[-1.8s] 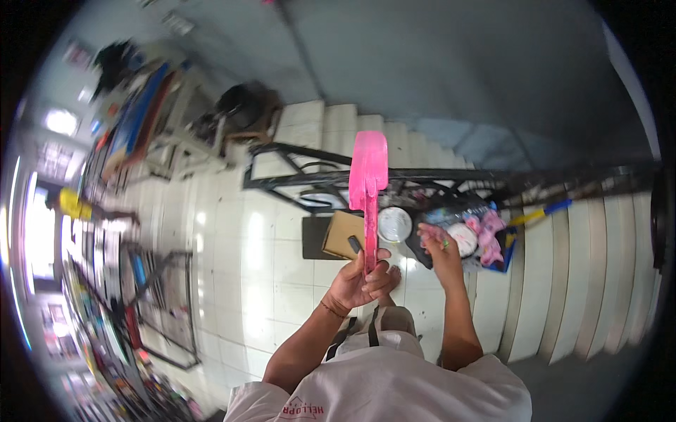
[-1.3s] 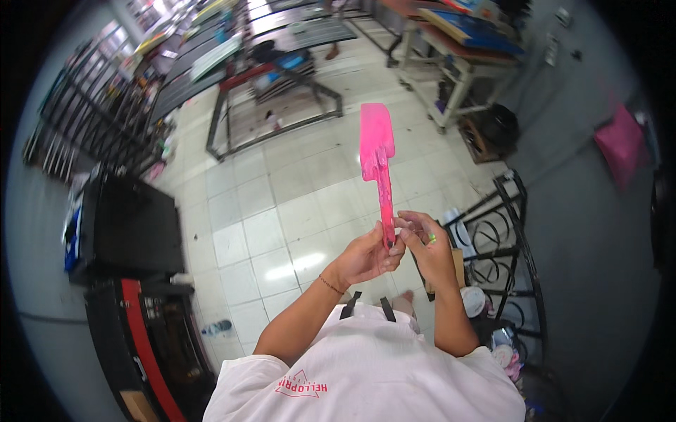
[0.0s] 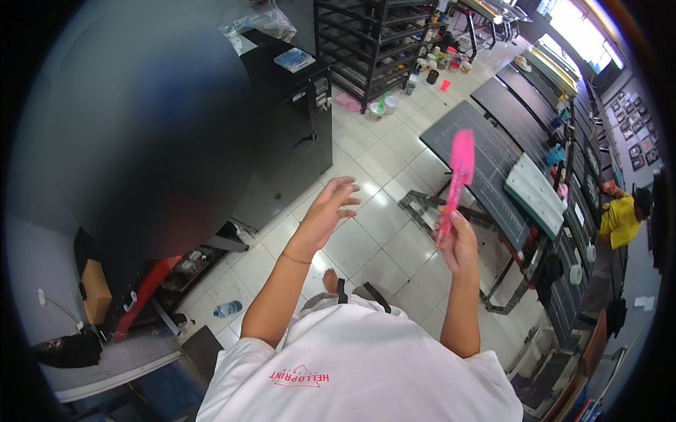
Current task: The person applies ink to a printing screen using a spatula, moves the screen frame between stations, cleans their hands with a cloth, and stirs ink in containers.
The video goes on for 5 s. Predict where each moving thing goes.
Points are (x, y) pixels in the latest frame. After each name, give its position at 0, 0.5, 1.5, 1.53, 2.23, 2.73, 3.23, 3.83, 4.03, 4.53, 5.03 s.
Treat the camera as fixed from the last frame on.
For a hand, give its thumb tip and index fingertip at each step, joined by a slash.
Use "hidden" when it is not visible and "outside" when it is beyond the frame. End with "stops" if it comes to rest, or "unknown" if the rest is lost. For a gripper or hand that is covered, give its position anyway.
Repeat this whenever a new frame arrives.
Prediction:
pink spatula: (457, 181) (468, 97) (507, 69) (505, 65) (517, 41) (504, 28) (483, 16) (476, 26) (477, 29) (476, 52) (475, 77)
left hand: (347, 188)/(354, 181) (491, 41)/(485, 18) (475, 44)/(474, 47) (470, 43)/(469, 47) (485, 28)/(483, 31) (450, 58)/(450, 61) (460, 61)/(460, 66) (445, 45)/(444, 47) (439, 42)/(438, 45) (443, 82)/(440, 83) (441, 97)/(434, 93)
right hand: (455, 212)/(440, 209) (467, 112)/(461, 114) (497, 69)/(497, 72) (498, 66)/(498, 69) (518, 44)/(517, 45) (510, 32)/(509, 34) (492, 20)/(491, 21) (484, 29)/(483, 31) (483, 31)/(482, 33) (480, 54)/(478, 56) (477, 79)/(477, 82)

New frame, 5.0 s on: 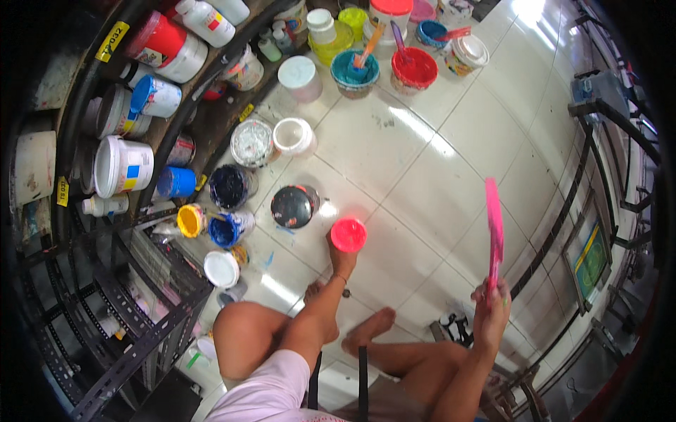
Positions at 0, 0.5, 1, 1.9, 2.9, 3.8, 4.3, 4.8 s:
pink spatula: (495, 237) (478, 255) hidden hidden hidden hidden hidden hidden
plastic cup of pink ink: (348, 235) (355, 240) (585, 399) hidden hidden hidden hidden hidden
left hand: (359, 237)/(336, 222) (370, 246)/(357, 230) unknown
right hand: (494, 288)/(489, 278) (479, 315)/(474, 303) unknown

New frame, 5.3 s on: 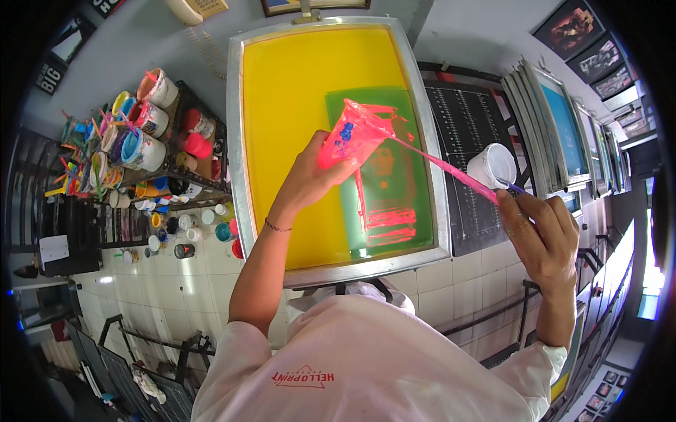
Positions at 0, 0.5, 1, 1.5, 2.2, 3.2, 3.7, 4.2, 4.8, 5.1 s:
pink spatula: (446, 167) (475, 196) (445, 220) (450, 208) (439, 211) (401, 251) (377, 196) (383, 119) (418, 156) (434, 159)
plastic cup of pink ink: (353, 137) (328, 137) (302, 164) (324, 170) (347, 160) (295, 169) (283, 171) (298, 160) (351, 146) (354, 145)
left hand: (355, 159)/(341, 147) (330, 153)/(326, 131) (305, 195)/(307, 161) (329, 203)/(318, 172) (346, 187)/(344, 173) (311, 205)/(300, 168) (298, 208)/(283, 173) (308, 192)/(293, 166) (345, 174)/(337, 155) (344, 166)/(347, 154)
right hand: (511, 219)/(505, 192) (519, 222)/(518, 202) (481, 228)/(477, 212) (495, 230)/(496, 209) (507, 257)/(502, 238) (427, 279)/(432, 272) (399, 214)/(412, 220) (410, 144)/(422, 142) (481, 192)/(470, 167) (500, 209)/(490, 179)

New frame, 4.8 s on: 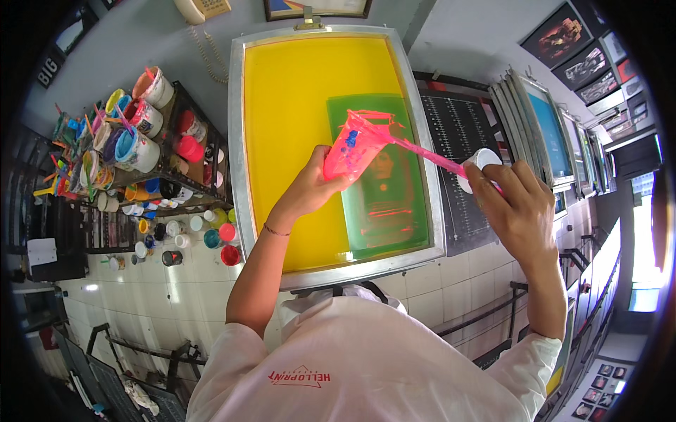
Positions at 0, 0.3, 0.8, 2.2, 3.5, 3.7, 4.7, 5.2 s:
pink spatula: (428, 155) (442, 158) (449, 174) (442, 174) (386, 121) (409, 109) (452, 118) (404, 107)
plastic cup of pink ink: (355, 148) (357, 147) (351, 138) (288, 161) (286, 170) (311, 147) (336, 113) (300, 146)
left hand: (350, 174)/(340, 157) (349, 167)/(350, 156) (347, 157)/(351, 149) (298, 194)/(285, 162) (298, 199)/(277, 178) (317, 173)/(300, 160) (340, 129)/(333, 116) (306, 174)/(293, 148)
right hand: (485, 188)/(476, 165) (502, 202)/(493, 175) (510, 211)/(508, 191) (470, 191)/(474, 183) (425, 119)/(422, 109) (452, 116)/(450, 105) (494, 129)/(490, 113) (440, 99)/(435, 91)

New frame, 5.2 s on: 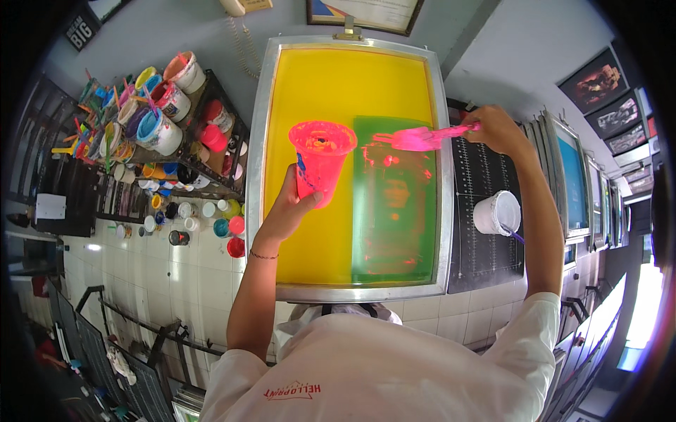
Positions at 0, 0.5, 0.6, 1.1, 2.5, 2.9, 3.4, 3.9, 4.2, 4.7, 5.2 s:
pink spatula: (433, 136) (448, 118) (446, 133) (458, 178) (438, 140) (465, 164) (464, 181) (433, 134) (403, 115) (405, 139) (452, 138)
plastic cup of pink ink: (320, 160) (342, 152) (359, 147) (349, 143) (352, 145) (386, 147) (368, 138) (315, 152) (289, 165) (289, 174) (353, 162)
left hand: (321, 191)/(313, 160) (340, 178)/(337, 162) (356, 169)/(352, 159) (347, 161)/(353, 153) (350, 165)/(345, 155) (382, 167)/(378, 153) (364, 154)/(365, 140) (313, 174)/(314, 152) (289, 189)/(283, 162) (290, 196)/(283, 172) (346, 179)/(346, 166)
right hand: (471, 134)/(467, 125) (496, 135)/(494, 115) (501, 155)/(495, 134) (503, 195)/(503, 176) (464, 187)/(464, 186) (501, 206)/(510, 187) (517, 221)/(516, 200) (469, 136)/(465, 126) (434, 98)/(425, 87) (443, 136)/(438, 129) (497, 159)/(493, 141)

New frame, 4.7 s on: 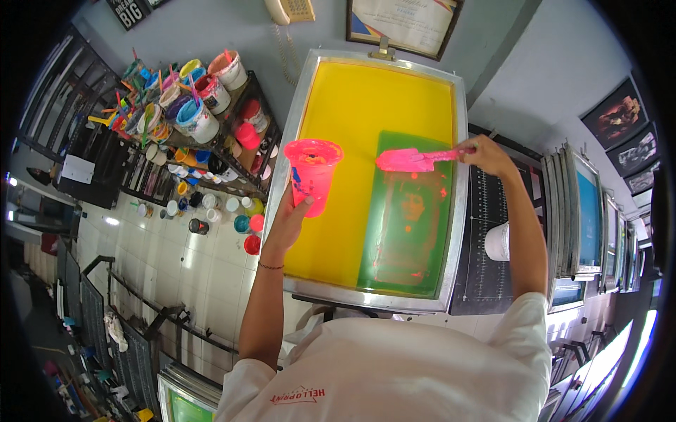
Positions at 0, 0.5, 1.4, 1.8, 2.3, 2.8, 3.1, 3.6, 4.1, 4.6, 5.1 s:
pink spatula: (425, 158) (465, 158) (404, 125) (386, 150) (394, 234) (386, 251) (391, 249) (429, 199) (445, 238) (435, 140) (387, 220)
plastic cup of pink ink: (313, 175) (372, 172) (317, 212) (289, 249) (286, 248) (290, 251) (287, 256) (327, 243) (361, 225) (325, 233) (295, 271)
left hand: (310, 195)/(307, 173) (364, 187)/(366, 176) (323, 235)/(314, 211) (302, 273)/(286, 250) (297, 273)/(284, 247) (298, 277)/(288, 250) (296, 280)/(285, 254) (331, 268)/(321, 246) (352, 245)/(348, 222) (321, 258)/(316, 232) (294, 301)/(295, 271)
right hand: (460, 158)/(457, 151) (506, 180)/(503, 164) (427, 98)/(415, 92) (395, 113)/(381, 111) (414, 202)/(396, 197) (411, 216)/(392, 212) (411, 217)/(397, 211) (473, 177)/(458, 165) (521, 242)/(511, 234) (471, 126)/(461, 115) (409, 186)/(393, 180)

